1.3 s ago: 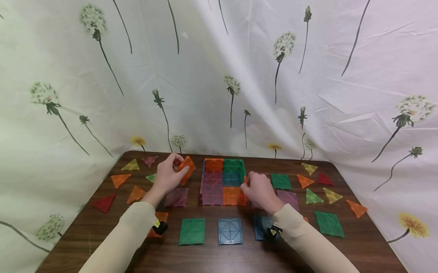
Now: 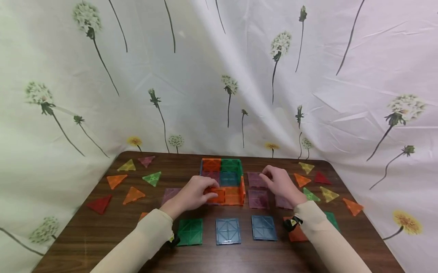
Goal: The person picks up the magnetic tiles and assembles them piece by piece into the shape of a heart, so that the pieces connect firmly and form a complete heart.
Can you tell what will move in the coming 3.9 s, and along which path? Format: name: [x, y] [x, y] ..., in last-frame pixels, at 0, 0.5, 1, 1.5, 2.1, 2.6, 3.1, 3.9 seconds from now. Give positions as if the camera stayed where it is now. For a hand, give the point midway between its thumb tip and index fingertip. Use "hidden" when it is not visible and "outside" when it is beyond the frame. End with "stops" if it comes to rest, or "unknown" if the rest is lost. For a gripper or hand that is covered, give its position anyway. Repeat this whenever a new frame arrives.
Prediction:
purple square tile: [256, 180] [255, 179] [256, 178] [260, 176] [261, 172] [255, 166] [236, 180] [233, 196]
left hand: [211, 193] [207, 197] [201, 190] [183, 187] [170, 197] stops
right hand: [251, 176] [247, 175] [247, 176] [251, 172] [254, 167] [248, 161] [231, 176] [223, 191]

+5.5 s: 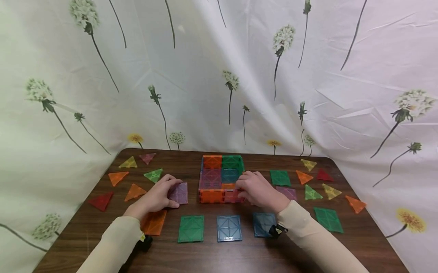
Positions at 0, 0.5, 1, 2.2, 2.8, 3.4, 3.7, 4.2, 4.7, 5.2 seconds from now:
purple square tile: [179, 193] [177, 193] [181, 167] [208, 162] stops
green square tile: [281, 177] [281, 177] [281, 177] [281, 177] [281, 177] [278, 176] [276, 174] [275, 172] [255, 155] [233, 162]
left hand: [173, 192] [172, 188] [170, 159] [194, 156] [196, 155] [193, 155] [192, 155] [187, 160] [182, 161] [193, 162]
right hand: [227, 194] [227, 193] [242, 182] [248, 184] [260, 176] [267, 176] [265, 175] [265, 172] [244, 156] [222, 162]

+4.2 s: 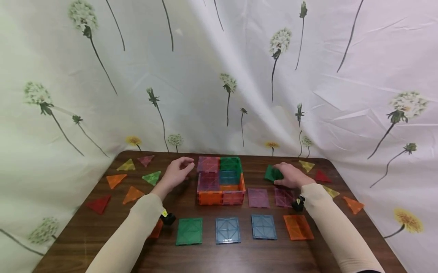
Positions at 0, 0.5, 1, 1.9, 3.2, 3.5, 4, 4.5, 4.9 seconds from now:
green square tile: [274, 174] [253, 157] [231, 163] stops
orange square tile: [156, 229] [156, 229] [156, 229] [156, 229] [156, 229] [156, 229] [152, 226] [157, 211] [170, 196]
purple square tile: [259, 198] [259, 198] [259, 198] [259, 198] [259, 198] [258, 197] [259, 196] [268, 180] [263, 175]
left hand: [185, 162] [180, 163] [192, 164] [189, 165] [182, 215] [169, 222] [155, 225] [159, 210] [171, 194]
right hand: [264, 174] [242, 157] [221, 163] [220, 164] [252, 193] [250, 199] [252, 195] [260, 182] [255, 177]

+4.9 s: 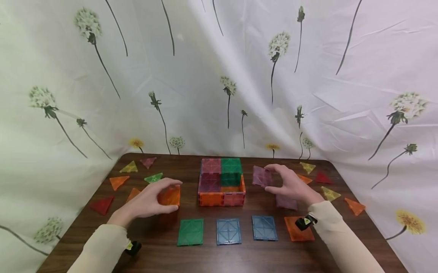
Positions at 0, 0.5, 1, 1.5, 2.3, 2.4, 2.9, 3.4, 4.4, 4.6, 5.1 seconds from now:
orange square tile: [211, 199] [211, 199] [211, 199] [211, 199] [211, 200] [211, 200] [206, 191] [209, 181] [212, 176] stops
purple square tile: [233, 199] [233, 199] [233, 199] [233, 199] [233, 201] [233, 200] [227, 191] [230, 181] [233, 177] stops
purple square tile: [211, 165] [211, 165] [211, 165] [211, 165] [211, 166] [211, 165] [206, 159] [210, 151] [214, 148] stops
green square tile: [231, 165] [231, 165] [231, 165] [231, 165] [231, 166] [231, 165] [226, 159] [229, 152] [232, 148] stops
orange square tile: [169, 196] [195, 181] [212, 181] [213, 182] [210, 183] [210, 183] [206, 174] [210, 165] [213, 161] stops
purple square tile: [263, 177] [244, 178] [232, 181] [233, 182] [233, 183] [233, 183] [227, 174] [229, 165] [232, 161] stops
multicolored magnetic tile box: [222, 182] [222, 182] [222, 182] [222, 182] [221, 183] [221, 183] [217, 175] [219, 166] [222, 162] stops
left hand: [172, 195] [198, 181] [213, 181] [213, 182] [197, 186] [197, 186] [192, 177] [196, 168] [200, 164] [193, 167] [153, 178]
right hand: [256, 179] [237, 180] [224, 182] [223, 183] [232, 186] [231, 186] [225, 178] [227, 169] [230, 165] [240, 168] [285, 177]

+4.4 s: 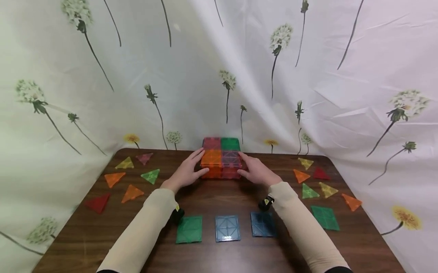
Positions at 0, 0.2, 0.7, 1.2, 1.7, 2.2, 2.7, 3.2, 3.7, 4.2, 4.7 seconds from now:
light green triangle tile: [151, 176] [151, 176] [151, 176] [154, 173] [156, 174] [170, 176] [185, 182] [198, 184] [215, 184] [225, 186] [226, 186]
orange triangle tile: [300, 176] [300, 176] [300, 176] [298, 173] [298, 172] [291, 170] [259, 182] [241, 186] [235, 190] stops
left hand: [198, 160] [191, 163] [150, 174] [149, 173] [151, 176] [166, 178] [182, 185] [195, 187] [211, 187] [220, 188] [221, 188]
right hand: [229, 161] [239, 163] [283, 173] [285, 174] [286, 174] [279, 171] [252, 180] [238, 186] [231, 192] stops

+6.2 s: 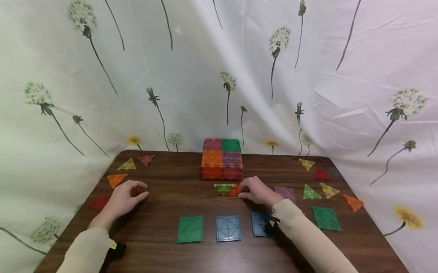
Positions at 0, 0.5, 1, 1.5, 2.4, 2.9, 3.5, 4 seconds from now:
orange triangle tile: [134, 193] [135, 192] [138, 194] [138, 194] [146, 191] [179, 186] [206, 191] [215, 192]
left hand: [139, 190] [137, 191] [135, 194] [138, 194] [143, 189] [171, 183] [200, 187] [205, 188]

